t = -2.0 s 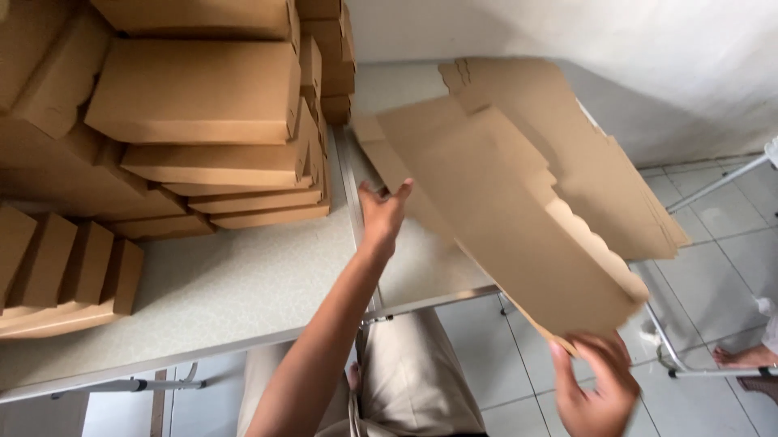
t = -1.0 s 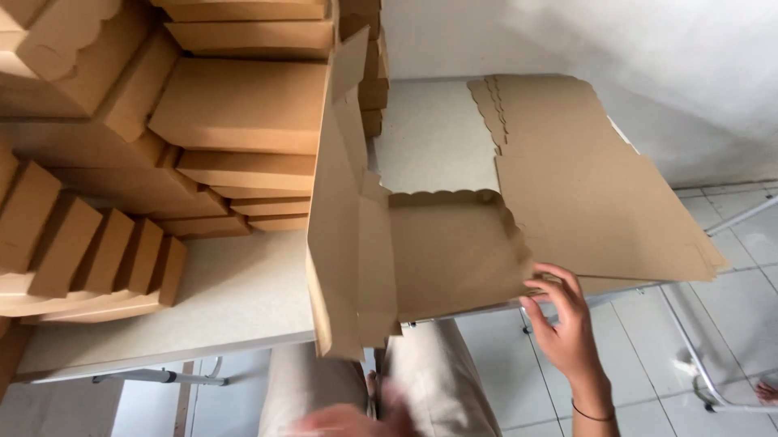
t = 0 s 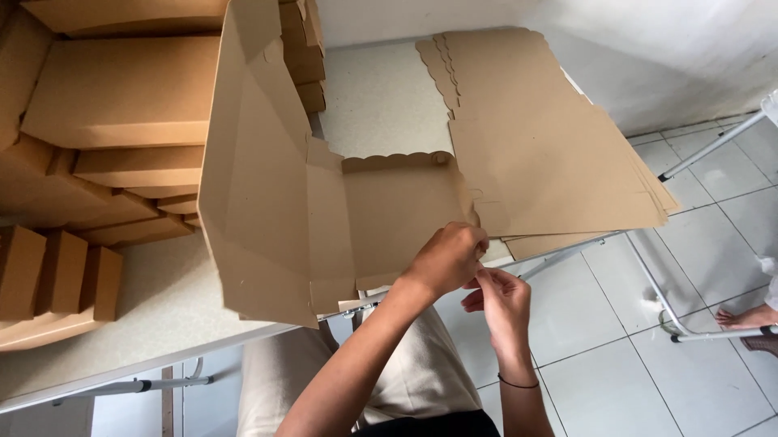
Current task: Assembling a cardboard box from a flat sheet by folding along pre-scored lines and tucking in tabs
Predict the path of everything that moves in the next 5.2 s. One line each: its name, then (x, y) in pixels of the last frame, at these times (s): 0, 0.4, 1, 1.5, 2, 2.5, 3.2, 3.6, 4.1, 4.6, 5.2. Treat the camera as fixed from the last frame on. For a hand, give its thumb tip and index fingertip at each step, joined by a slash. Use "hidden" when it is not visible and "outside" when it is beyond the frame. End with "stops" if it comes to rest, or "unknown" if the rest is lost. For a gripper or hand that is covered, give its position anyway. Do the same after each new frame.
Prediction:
brown cardboard box blank with scalloped lid: (331, 218) (343, 221) (343, 223) (340, 223) (335, 220) (333, 221) (328, 221) (327, 221) (329, 223) (330, 222) (402, 208)
left hand: (472, 255)/(478, 257) (484, 247)/(486, 258) (483, 248)/(487, 257) (477, 252)/(488, 257) (470, 251)/(480, 254) (468, 254)/(471, 266) (459, 265)/(450, 273) (462, 265)/(456, 275) (463, 267)/(456, 275) (463, 268)/(451, 276) (396, 296)/(396, 281)
right hand: (480, 269)/(472, 278) (496, 267)/(492, 278) (496, 259)/(490, 268) (491, 261)/(486, 271) (490, 263)/(483, 275) (485, 264)/(484, 276) (475, 275)/(476, 274) (462, 277)/(471, 272) (468, 276)/(468, 274) (464, 274)/(467, 273) (555, 241)/(556, 237)

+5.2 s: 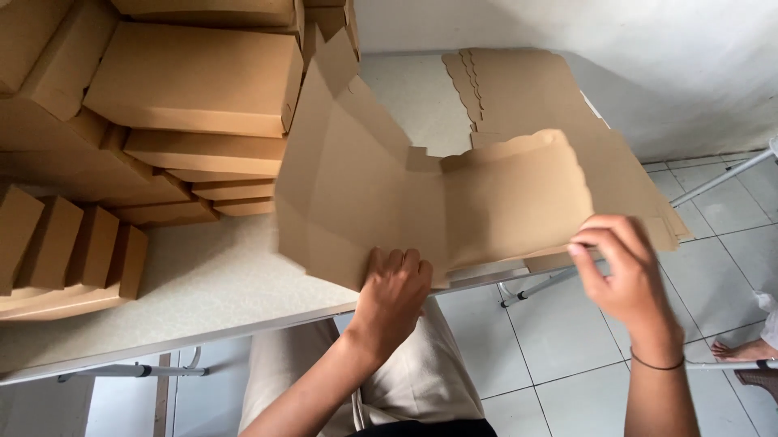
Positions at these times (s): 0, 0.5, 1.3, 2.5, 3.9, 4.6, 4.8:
brown cardboard box blank with scalloped lid: (425, 206) (473, 200) (491, 203) (480, 190) (455, 191) (474, 192) (478, 194)
left hand: (412, 293)/(414, 277) (461, 280)/(466, 276) (473, 301)/(470, 270) (481, 223)/(474, 200) (455, 189)/(460, 203) (492, 269)/(472, 235) (477, 297)/(469, 261)
right hand: (573, 247)/(575, 242) (613, 222)/(616, 214) (612, 225)/(675, 189) (597, 210)/(687, 208) (512, 209)/(502, 212) (551, 219)/(538, 203) (485, 262)/(506, 224)

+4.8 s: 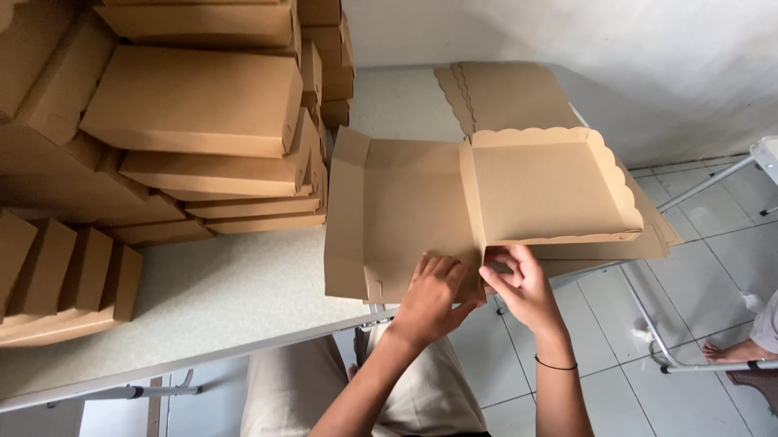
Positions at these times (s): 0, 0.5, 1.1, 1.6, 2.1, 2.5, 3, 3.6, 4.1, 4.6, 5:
left hand: (475, 305)/(466, 270) (463, 254)/(464, 250) (487, 241)/(491, 242) (465, 241)/(476, 234) (476, 234)/(483, 233) (471, 236)/(479, 231) (468, 236)/(478, 232) (470, 241)/(478, 238) (471, 235)/(480, 233) (466, 260)/(472, 266) (469, 264)/(468, 271)
right hand: (482, 270)/(500, 232) (474, 273)/(488, 262) (473, 288)/(471, 306) (475, 279)/(489, 284) (485, 257)/(499, 251) (482, 253)/(491, 248) (481, 253)/(489, 250) (482, 253)/(488, 252) (483, 257)/(489, 254) (489, 268)/(497, 266) (490, 266)/(488, 274)

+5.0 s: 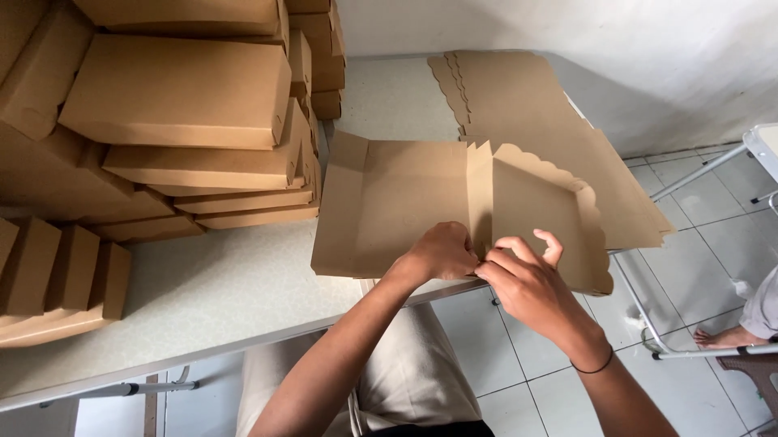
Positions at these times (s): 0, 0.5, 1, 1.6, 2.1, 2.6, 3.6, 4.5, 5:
brown cardboard box blank with scalloped lid: (477, 206) (478, 206) (473, 209) (481, 213) (533, 211) (522, 206) (489, 220) (496, 238) (423, 260)
left hand: (468, 262)/(466, 269) (471, 264)/(461, 272) (476, 263)/(459, 274) (411, 245)/(408, 229) (373, 221)/(345, 208) (405, 271)/(411, 263) (441, 250)/(445, 256) (563, 297)/(558, 313) (437, 307)/(445, 304)
right hand: (489, 266)/(487, 274) (481, 275)/(487, 274) (476, 270)/(485, 277) (501, 267)/(501, 265) (608, 239)/(600, 235) (597, 213)/(594, 209) (533, 182)/(508, 164) (583, 329)/(580, 325) (470, 330)/(463, 325)

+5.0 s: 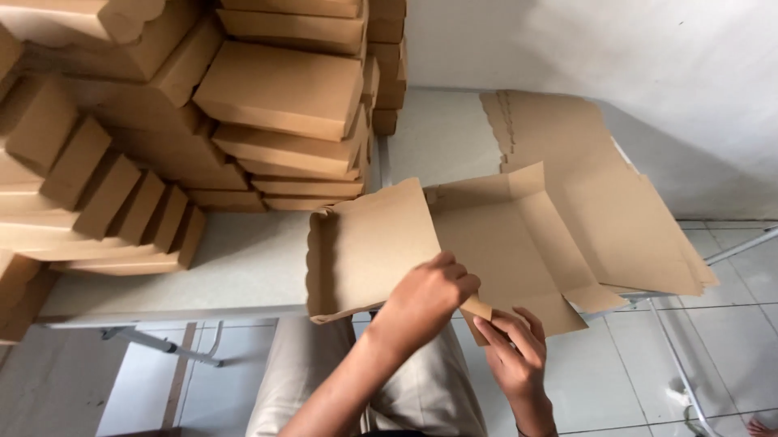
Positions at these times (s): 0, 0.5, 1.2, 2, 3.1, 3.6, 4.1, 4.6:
brown cardboard box blank with scalloped lid: (450, 252) (452, 248) (451, 247) (444, 244) (437, 230) (427, 236) (421, 247) (417, 245)
left hand: (457, 292)/(464, 291) (464, 288)/(470, 293) (470, 294)/(475, 298) (465, 294)/(474, 288) (450, 288)/(464, 275) (453, 292)/(465, 270) (451, 287)/(453, 284) (448, 283)/(453, 288)
right hand: (484, 327)/(478, 319) (505, 323)/(506, 326) (482, 312)/(475, 311) (478, 308)/(473, 307) (473, 296)/(484, 301) (457, 296)/(460, 295) (461, 308)/(460, 307) (459, 305)/(458, 312)

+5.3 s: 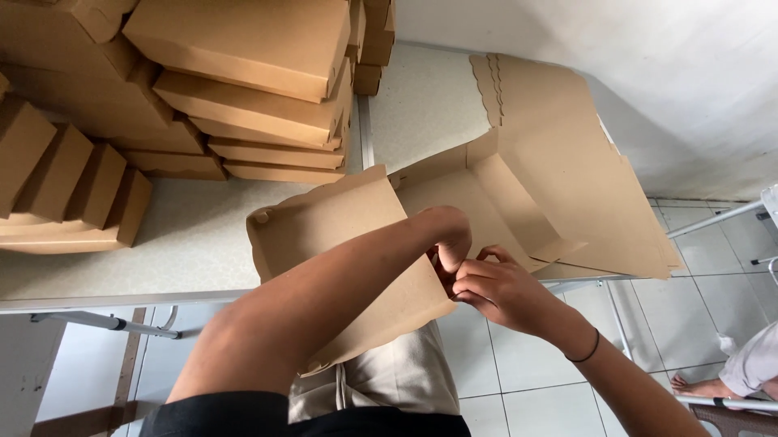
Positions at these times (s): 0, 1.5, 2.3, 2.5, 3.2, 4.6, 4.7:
brown cardboard box blank with scalloped lid: (413, 225) (506, 188) (507, 181) (515, 192) (511, 187) (503, 170) (502, 168)
left hand: (440, 260)/(434, 269) (473, 290)/(478, 258) (502, 275)/(524, 268) (514, 283)/(527, 284) (561, 299)/(555, 298) (547, 264)/(549, 265) (548, 262)/(550, 264)
right hand: (457, 297)/(463, 299) (564, 328)/(573, 273) (530, 288)/(532, 282) (564, 309)/(575, 318) (542, 307)/(559, 301) (556, 281)/(549, 276) (551, 279)/(543, 277)

